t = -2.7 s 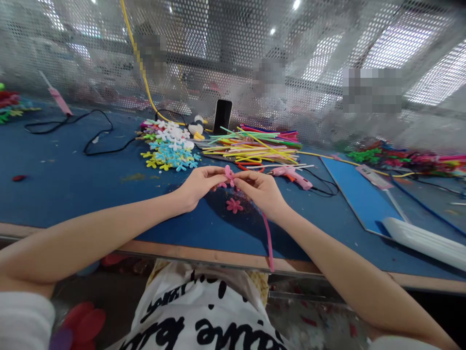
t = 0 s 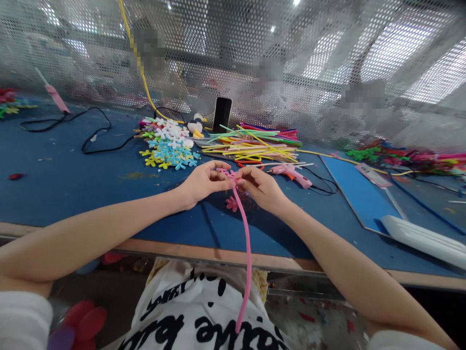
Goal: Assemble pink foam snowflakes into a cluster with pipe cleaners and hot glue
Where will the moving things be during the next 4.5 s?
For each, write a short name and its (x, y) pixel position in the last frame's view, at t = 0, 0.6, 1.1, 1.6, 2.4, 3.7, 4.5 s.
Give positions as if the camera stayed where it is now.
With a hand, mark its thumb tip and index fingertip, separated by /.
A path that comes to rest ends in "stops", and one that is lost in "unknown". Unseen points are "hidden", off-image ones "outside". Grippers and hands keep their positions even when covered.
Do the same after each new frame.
pink flower-shaped snowflake with pipe cleaner stem: (234, 182) (236, 187) (235, 187) (230, 192) (236, 181) (236, 189) (231, 179)
left hand: (238, 185)/(230, 170) (245, 190)/(236, 176) (238, 190)/(230, 171) (233, 187)/(235, 179) (238, 186)/(227, 171) (240, 191)/(232, 179) (233, 178)/(231, 182)
right hand: (237, 181)/(235, 180) (241, 188)/(235, 190) (240, 188)/(235, 188) (233, 185)/(241, 194) (238, 184)/(235, 184) (236, 182)/(235, 189) (234, 185)/(230, 185)

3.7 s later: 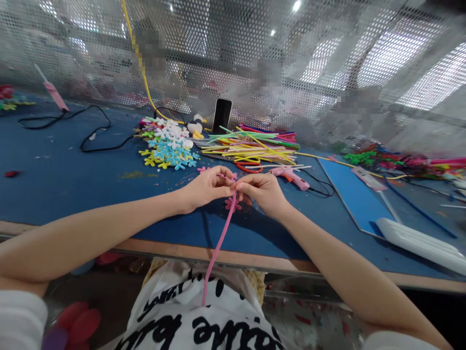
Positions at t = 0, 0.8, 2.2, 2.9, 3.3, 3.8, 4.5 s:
pink flower-shaped snowflake with pipe cleaner stem: (235, 190) (231, 180) (232, 181) (235, 179) (236, 185) (237, 191) (240, 187)
left hand: (239, 192)/(231, 180) (232, 179)/(230, 183) (234, 185)/(228, 190) (239, 183)/(233, 189) (244, 187)/(232, 193) (237, 196)/(232, 197) (239, 189)/(233, 194)
right hand: (235, 183)/(234, 190) (233, 185)/(229, 186) (236, 181)/(232, 186) (241, 181)/(236, 183) (240, 192)/(239, 185) (237, 198)/(242, 188) (242, 191)/(241, 193)

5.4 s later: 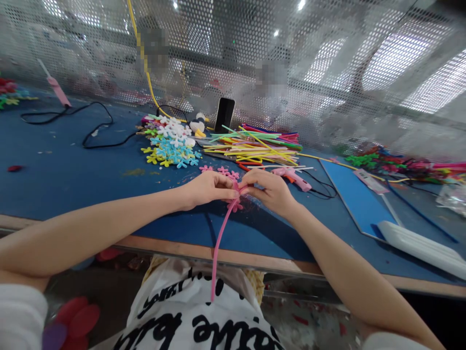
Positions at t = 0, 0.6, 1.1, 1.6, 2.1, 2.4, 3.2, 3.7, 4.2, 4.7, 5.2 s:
pink flower-shaped snowflake with pipe cleaner stem: (239, 193) (228, 193) (237, 194) (234, 196) (238, 190) (240, 190) (240, 188) (235, 180) stops
left hand: (241, 198)/(236, 199) (229, 191)/(225, 190) (237, 198)/(233, 201) (233, 196)/(231, 198) (242, 193)/(236, 198) (245, 194)/(236, 197) (250, 195)/(239, 198) (235, 177)/(230, 182) (234, 183)/(235, 185) (236, 181)/(233, 182) (236, 184)/(235, 185)
right hand: (240, 191)/(238, 191) (232, 189)/(237, 198) (240, 196)/(236, 193) (235, 189)/(243, 201) (240, 184)/(247, 198) (240, 180)/(248, 196) (243, 184)/(240, 186) (235, 184)/(235, 186) (237, 187)/(239, 193) (234, 187)/(231, 189) (235, 190)/(235, 195)

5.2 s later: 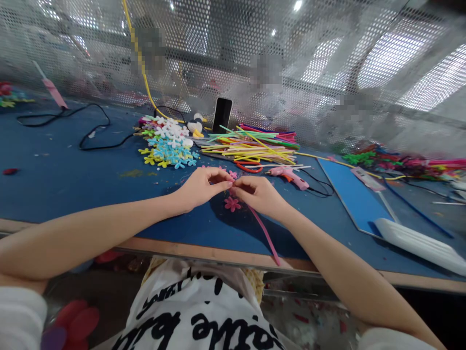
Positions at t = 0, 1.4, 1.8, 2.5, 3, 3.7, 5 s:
pink flower-shaped snowflake with pipe cleaner stem: (233, 182) (235, 179) (240, 172) (238, 173) (236, 180) (238, 183) (235, 186)
left hand: (234, 184)/(233, 185) (237, 177)/(233, 187) (239, 181)/(233, 189) (232, 170)/(227, 177) (239, 180)/(232, 185) (236, 185)/(233, 190) (235, 189)/(230, 192)
right hand: (232, 189)/(232, 195) (240, 182)/(239, 187) (245, 175)/(247, 184) (246, 170)/(245, 177) (242, 175)/(238, 183) (241, 189)/(240, 184) (242, 186)/(237, 188)

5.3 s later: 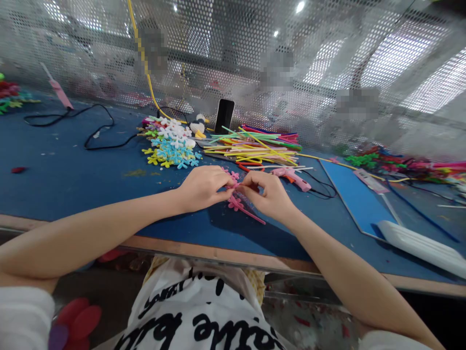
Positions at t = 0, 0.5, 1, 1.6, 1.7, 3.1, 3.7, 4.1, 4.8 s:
pink flower-shaped snowflake with pipe cleaner stem: (234, 190) (237, 187) (237, 196) (237, 192) (237, 193) (239, 180) stops
left hand: (232, 189)/(231, 190) (237, 190)/(235, 194) (239, 201)/(233, 204) (236, 194)/(231, 195) (234, 196)/(232, 197) (239, 182)/(234, 189) (235, 189)/(231, 200) (236, 191)/(230, 202) (235, 181)/(233, 185)
right hand: (237, 188)/(243, 194) (245, 187)/(238, 180) (244, 199)/(237, 202) (240, 185)/(242, 196) (239, 187)/(246, 199) (239, 175)/(244, 187) (240, 179)/(239, 185) (239, 178)/(240, 187) (238, 183)/(240, 191)

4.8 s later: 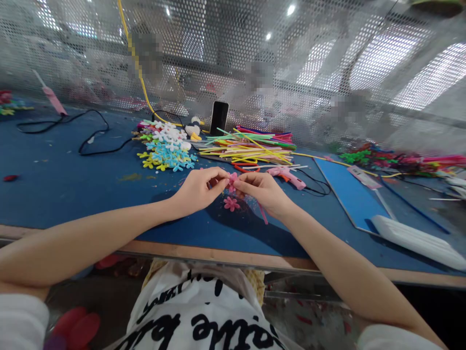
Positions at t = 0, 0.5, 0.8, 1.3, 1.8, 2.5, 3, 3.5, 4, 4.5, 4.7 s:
left hand: (229, 182)/(228, 186) (230, 178)/(225, 183) (234, 181)/(227, 184) (230, 187)/(231, 187) (233, 191)/(234, 187) (233, 189)/(230, 176) (233, 189)/(227, 177) (232, 186)/(230, 187) (232, 183)/(229, 187) (231, 189)/(229, 194) (230, 189)/(229, 193)
right hand: (232, 183)/(235, 191) (233, 182)/(228, 184) (232, 183)/(229, 184) (227, 195)/(233, 191) (231, 196)/(236, 191) (231, 186)/(233, 188) (231, 185)/(233, 188) (230, 188)/(234, 193) (230, 189)/(234, 195) (234, 184)/(234, 191) (233, 185)/(236, 193)

